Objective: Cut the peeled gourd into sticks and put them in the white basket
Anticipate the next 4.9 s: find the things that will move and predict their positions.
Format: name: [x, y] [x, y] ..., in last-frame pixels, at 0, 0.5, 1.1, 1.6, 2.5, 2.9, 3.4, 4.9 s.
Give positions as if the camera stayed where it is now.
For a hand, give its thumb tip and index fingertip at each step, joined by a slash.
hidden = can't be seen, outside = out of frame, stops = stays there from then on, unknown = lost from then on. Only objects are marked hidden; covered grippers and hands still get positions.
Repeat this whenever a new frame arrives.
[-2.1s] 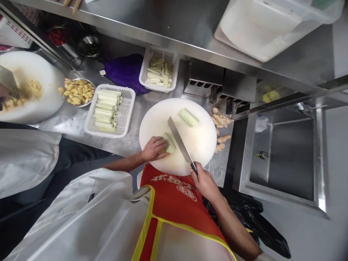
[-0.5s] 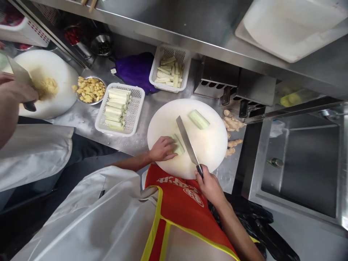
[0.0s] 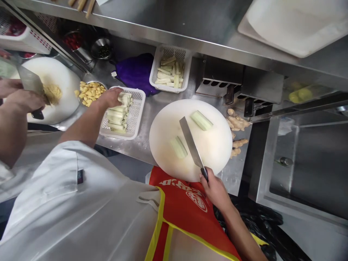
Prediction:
bunch of pale gourd sticks: [122, 98] [123, 100] [122, 100] [121, 100] [129, 104] [133, 106] stops
left hand: [124, 102]/[121, 90] [125, 110]/[123, 93] stops

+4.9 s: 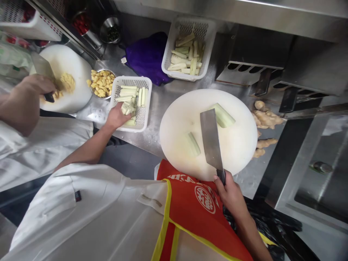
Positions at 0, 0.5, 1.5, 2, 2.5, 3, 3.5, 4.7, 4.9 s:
steel cleaver with black handle: [212, 142] [211, 142] [206, 151] [202, 166] [187, 144] [210, 141] [192, 162] [194, 170] [188, 166]
bunch of pale gourd sticks: [128, 109] [139, 115] stops
peeled gourd piece: [192, 144] [192, 144] [192, 142] [189, 143] [187, 143] [179, 146] [181, 146] [180, 144] [180, 143]
left hand: [131, 116]/[125, 105] [142, 116]/[137, 112] [191, 154]/[193, 150] [188, 154]/[189, 149] [187, 154]/[189, 150] [173, 155]/[180, 150] [177, 154]/[181, 149] [175, 156]/[176, 149] [175, 155]/[176, 149]
right hand: [215, 175]/[216, 171] [214, 176]/[215, 171] [217, 187]/[215, 177] [224, 211]/[216, 195] [201, 177]/[199, 173] [221, 175]/[220, 162] [219, 210]/[211, 191] [221, 224]/[214, 206] [212, 214]/[207, 200]

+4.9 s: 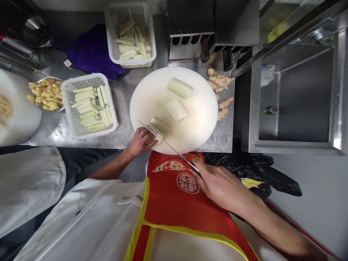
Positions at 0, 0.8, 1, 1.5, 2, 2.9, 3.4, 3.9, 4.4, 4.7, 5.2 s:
steel cleaver with black handle: [166, 144] [188, 158] [175, 149] [158, 137] [206, 170] [215, 148] [212, 148] [211, 145] [206, 148] [192, 152] [173, 150]
thin pale gourd strip: hidden hidden hidden hidden hidden [157, 131] [155, 95] [159, 91] stops
left hand: [155, 141]/[154, 136] [155, 142]/[153, 137] [154, 142]/[152, 137] [154, 142]/[152, 136] [154, 143]/[152, 135] [160, 140]/[161, 131] [162, 101]/[159, 95] [168, 118]/[175, 113] [153, 141]/[159, 121] [161, 130]/[161, 116] [163, 133]/[165, 119]
right hand: [197, 174]/[191, 166] [226, 195]/[213, 181] [207, 181]/[199, 171] [185, 162]/[183, 161] [246, 196]/[235, 185] [232, 178]/[227, 174] [224, 179]/[221, 174] [216, 168]/[220, 173] [210, 170]/[210, 174] [195, 174]/[196, 179] [168, 170]/[167, 175]

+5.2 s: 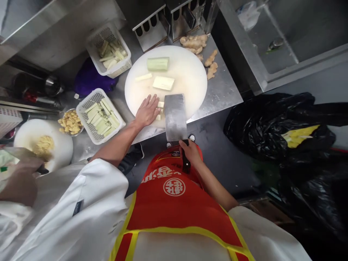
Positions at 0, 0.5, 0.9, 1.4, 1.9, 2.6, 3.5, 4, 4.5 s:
steel cleaver with black handle: [176, 121] [172, 123] [169, 122] [163, 120] [162, 120] [151, 117] [190, 129] [164, 125] [175, 118]
peeled gourd piece: [156, 110] [156, 110] [156, 109] [156, 110] [156, 109] [156, 109] [156, 111] [157, 109] [143, 92]
left hand: [160, 109]/[159, 99] [161, 109]/[160, 98] [162, 109]/[161, 97] [159, 108]/[159, 96] [155, 107]/[155, 95] [156, 109]/[154, 97] [149, 86]/[147, 78] [159, 118]/[159, 103] [149, 97]/[139, 90]
right hand: [179, 140]/[181, 147] [172, 141]/[174, 147] [167, 140]/[170, 146] [162, 139]/[166, 144] [161, 141]/[165, 146] [151, 134]/[156, 138] [189, 154]/[195, 158] [165, 145]/[171, 147] [190, 133]/[192, 132]

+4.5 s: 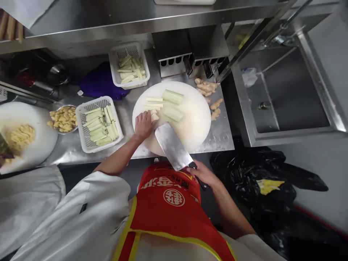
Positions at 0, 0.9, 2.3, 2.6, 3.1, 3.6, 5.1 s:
steel cleaver with black handle: [175, 149] [198, 134] [228, 137] [202, 140] [200, 140] [230, 147] [238, 140]
peeled gourd piece: [173, 114] [183, 136] stops
left hand: [156, 121]/[149, 111] [183, 143]/[183, 136] [187, 148]/[183, 142] [186, 147]/[183, 143] [186, 146]/[183, 142] [185, 149]/[183, 144] [189, 148]/[182, 143]
right hand: [186, 170]/[187, 168] [239, 144]/[229, 142] [273, 147]/[270, 149] [245, 147]/[243, 151] [243, 148]/[239, 151] [285, 159]/[274, 160] [281, 152]/[278, 154]

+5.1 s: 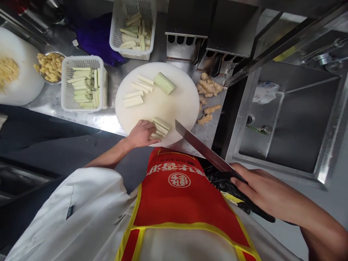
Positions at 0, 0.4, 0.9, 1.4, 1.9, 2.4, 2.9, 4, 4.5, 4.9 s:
steel cleaver with black handle: [204, 151] [208, 150] [194, 144] [176, 145] [170, 148] [167, 146] [166, 140] [154, 131] [142, 120] [180, 142]
left hand: [160, 141]/[157, 134] [152, 135]/[151, 126] [155, 108]/[154, 99] [162, 138]/[167, 123] [163, 139]/[168, 121] [164, 140]/[170, 121] [157, 130]/[165, 115] [159, 136]/[165, 120] [148, 85]/[150, 77] [150, 78]/[151, 74]
right hand: [231, 177]/[230, 178] [230, 176]/[225, 174] [202, 168]/[199, 171] [167, 162]/[168, 166] [159, 163]/[161, 168] [157, 163]/[159, 167] [157, 156]/[159, 163] [147, 148]/[150, 153] [137, 141]/[142, 144] [168, 165]/[174, 168]

